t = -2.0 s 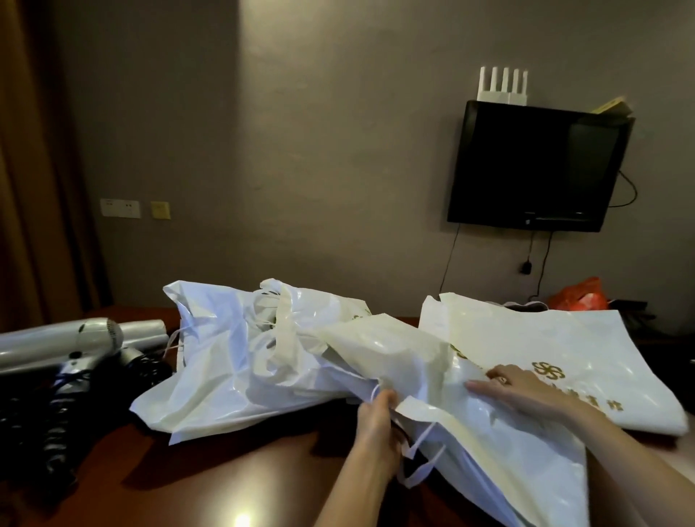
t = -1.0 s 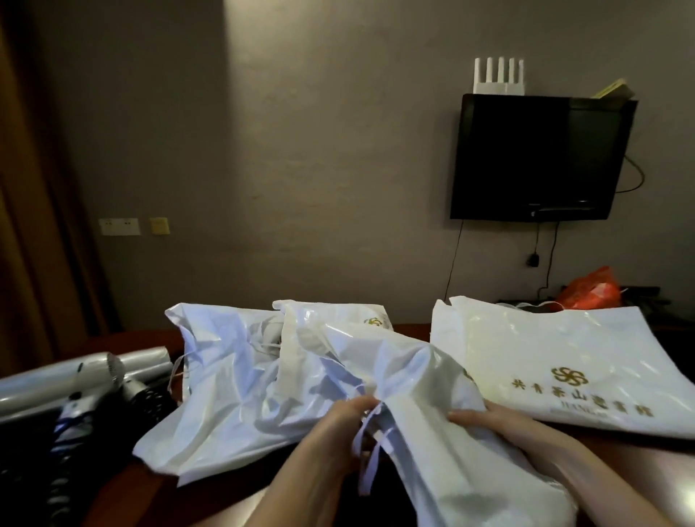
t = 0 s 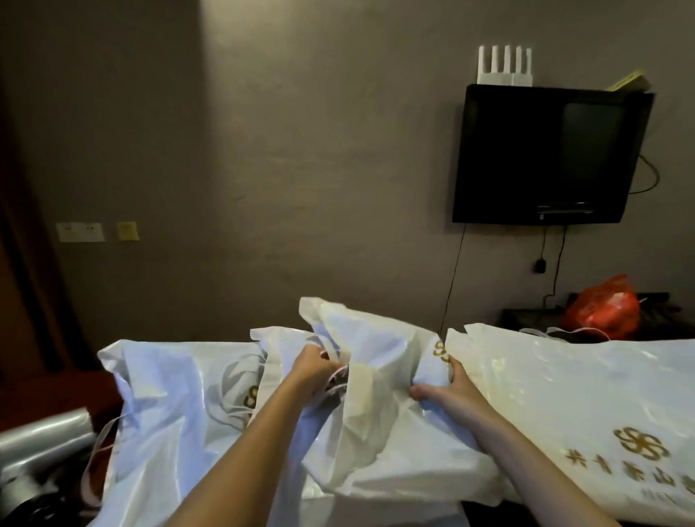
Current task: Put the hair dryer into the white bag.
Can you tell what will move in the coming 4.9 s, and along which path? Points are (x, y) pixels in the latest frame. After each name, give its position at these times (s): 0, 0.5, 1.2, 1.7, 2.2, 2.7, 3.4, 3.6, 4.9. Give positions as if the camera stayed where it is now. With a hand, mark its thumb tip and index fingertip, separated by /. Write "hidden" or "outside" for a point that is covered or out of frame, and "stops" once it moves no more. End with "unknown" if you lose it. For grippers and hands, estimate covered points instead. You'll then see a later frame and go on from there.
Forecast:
white plastic bag with gold logo: (391, 402) (329, 428) (347, 423) (309, 418) stops
white plastic bag with gold logo: (592, 413) (592, 413) (592, 413) (605, 417) (603, 413) (609, 436) (420, 413) (382, 459) (484, 490)
left hand: (351, 371)/(346, 369) (294, 356)/(261, 321) (332, 424)/(324, 387) (517, 472)/(499, 460) (559, 473)/(553, 484) (540, 498)/outside (280, 448)/(314, 454) outside outside
right hand: (407, 392)/(432, 354) (350, 425)/(400, 382) (378, 436)/(377, 395) (617, 507)/(609, 522) (603, 485)/(593, 475) outside/(615, 494) outside/(437, 504) outside outside/(430, 492)

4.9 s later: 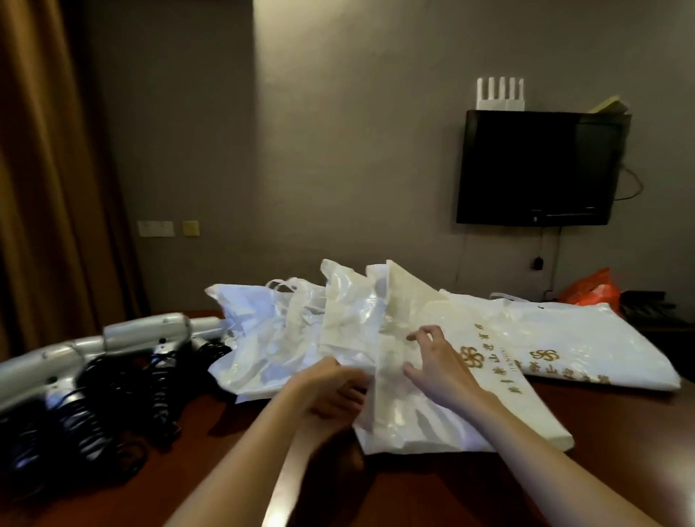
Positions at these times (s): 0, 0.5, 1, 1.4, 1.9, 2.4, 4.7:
white plastic bag with gold logo: (451, 375) (428, 357) (428, 357) (428, 357) (428, 357) (457, 381) (468, 374)
silver hair dryer with black cord: (155, 342) (155, 342) (142, 339) (151, 303) (263, 298) (285, 316) hidden
left hand: (371, 379)/(365, 392) (127, 363)/(126, 370) (147, 350)/(152, 363) (169, 313)/(175, 316) (275, 306)/(289, 316) (305, 312)/(313, 318) (385, 346)/(411, 370)
right hand: (401, 360)/(408, 334) (167, 386)/(180, 373) (128, 386)/(164, 370) (146, 358)/(180, 328) (269, 348)/(300, 328) (355, 341)/(383, 331) (440, 380)/(423, 366)

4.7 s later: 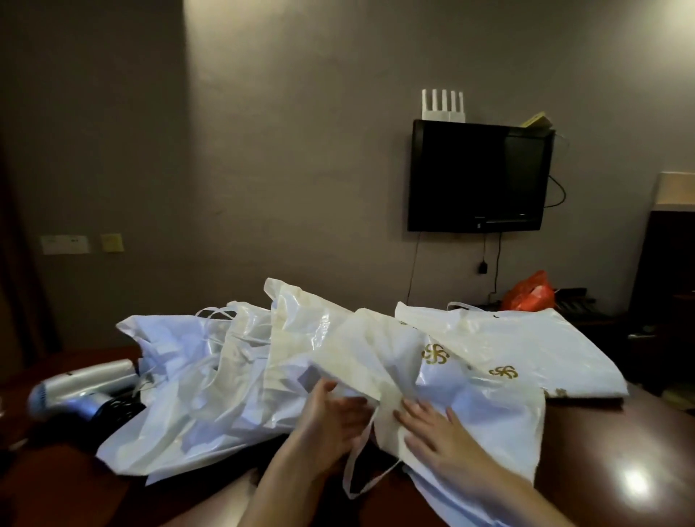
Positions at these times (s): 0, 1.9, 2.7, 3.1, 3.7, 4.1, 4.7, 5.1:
white plastic bag with gold logo: (434, 397) (405, 332) (364, 335) (348, 337) stops
white plastic bag with gold logo: (527, 350) (527, 350) (527, 350) (527, 350) (527, 350) (500, 343) (507, 340) (519, 349)
left hand: (344, 382)/(375, 407) (382, 319)/(385, 316) unknown
right hand: (410, 426)/(388, 401) (423, 320)/(414, 327) unknown

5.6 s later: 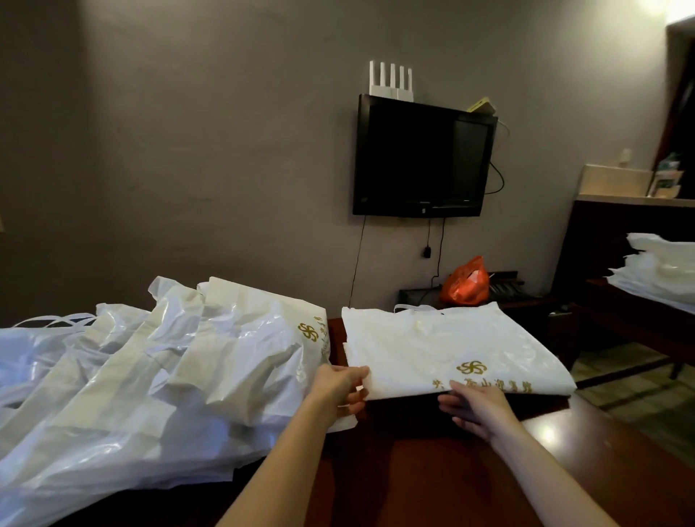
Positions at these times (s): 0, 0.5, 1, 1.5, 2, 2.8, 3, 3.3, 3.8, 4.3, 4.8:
white plastic bag with gold logo: (451, 350) (464, 349) (457, 386) (343, 382) (164, 421) outside outside outside stops
left hand: (369, 368)/(360, 371) (384, 330)/(380, 335) (332, 352)/(329, 345) (241, 351)/(231, 326) (68, 437)/(71, 438) (77, 412)/(132, 425) (211, 468)/(212, 475) (329, 499)/(323, 496) (99, 499)/(100, 511) outside outside
right hand: (448, 383)/(445, 393) (430, 356)/(431, 371) (418, 344)/(414, 341) (356, 305)/(354, 309) (280, 372)/(270, 367) (306, 448)/(305, 418) (357, 456)/(353, 413) (390, 443)/(405, 383) (258, 426)/(261, 391) outside outside

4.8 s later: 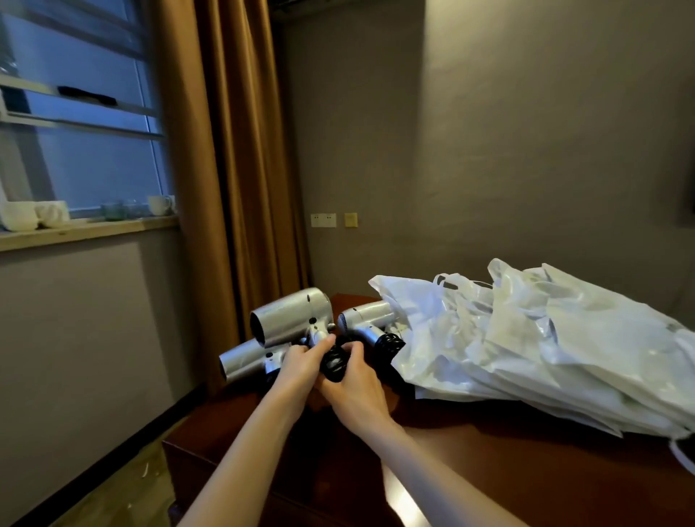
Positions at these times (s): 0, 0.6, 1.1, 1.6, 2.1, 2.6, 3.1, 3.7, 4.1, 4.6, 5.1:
white plastic bag with gold logo: outside outside outside outside outside outside outside outside outside outside (537, 317)
silver hair dryer with black cord: (302, 324) (476, 315) (600, 358) (631, 366) outside outside outside hidden hidden hidden hidden
left hand: (331, 339)/(336, 346) (529, 330)/(520, 338) (642, 370)/(657, 393) (675, 390)/(690, 407) outside outside outside outside outside outside (513, 281)/(507, 268)
right hand: (312, 371)/(336, 349) (508, 365)/(536, 339) outside outside outside outside outside outside outside outside (558, 286)/(579, 287)

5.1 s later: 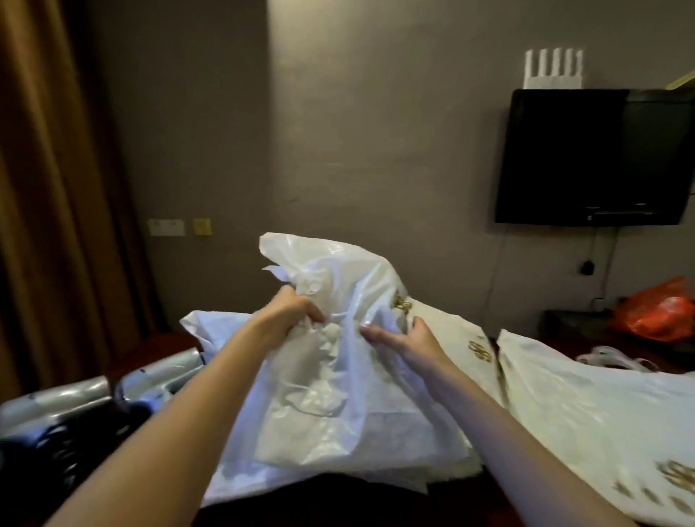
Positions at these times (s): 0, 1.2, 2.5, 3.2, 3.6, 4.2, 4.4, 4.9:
white plastic bag with gold logo: (347, 364) (277, 361) stops
white plastic bag with gold logo: (614, 424) (614, 424) outside (496, 376) (419, 462) (555, 507) outside (436, 455)
left hand: (325, 322)/(322, 304) (546, 432)/(541, 432) (590, 440)/(586, 448) (397, 381)/(402, 317) (301, 442)/(298, 431) outside (358, 503)/(352, 512) outside
right hand: (362, 329)/(390, 321) (595, 473)/(590, 503) (650, 454)/(643, 461) (525, 379)/(488, 356) (484, 507)/(474, 480) outside/(447, 478) (427, 464)/(423, 437) outside/(19, 513)

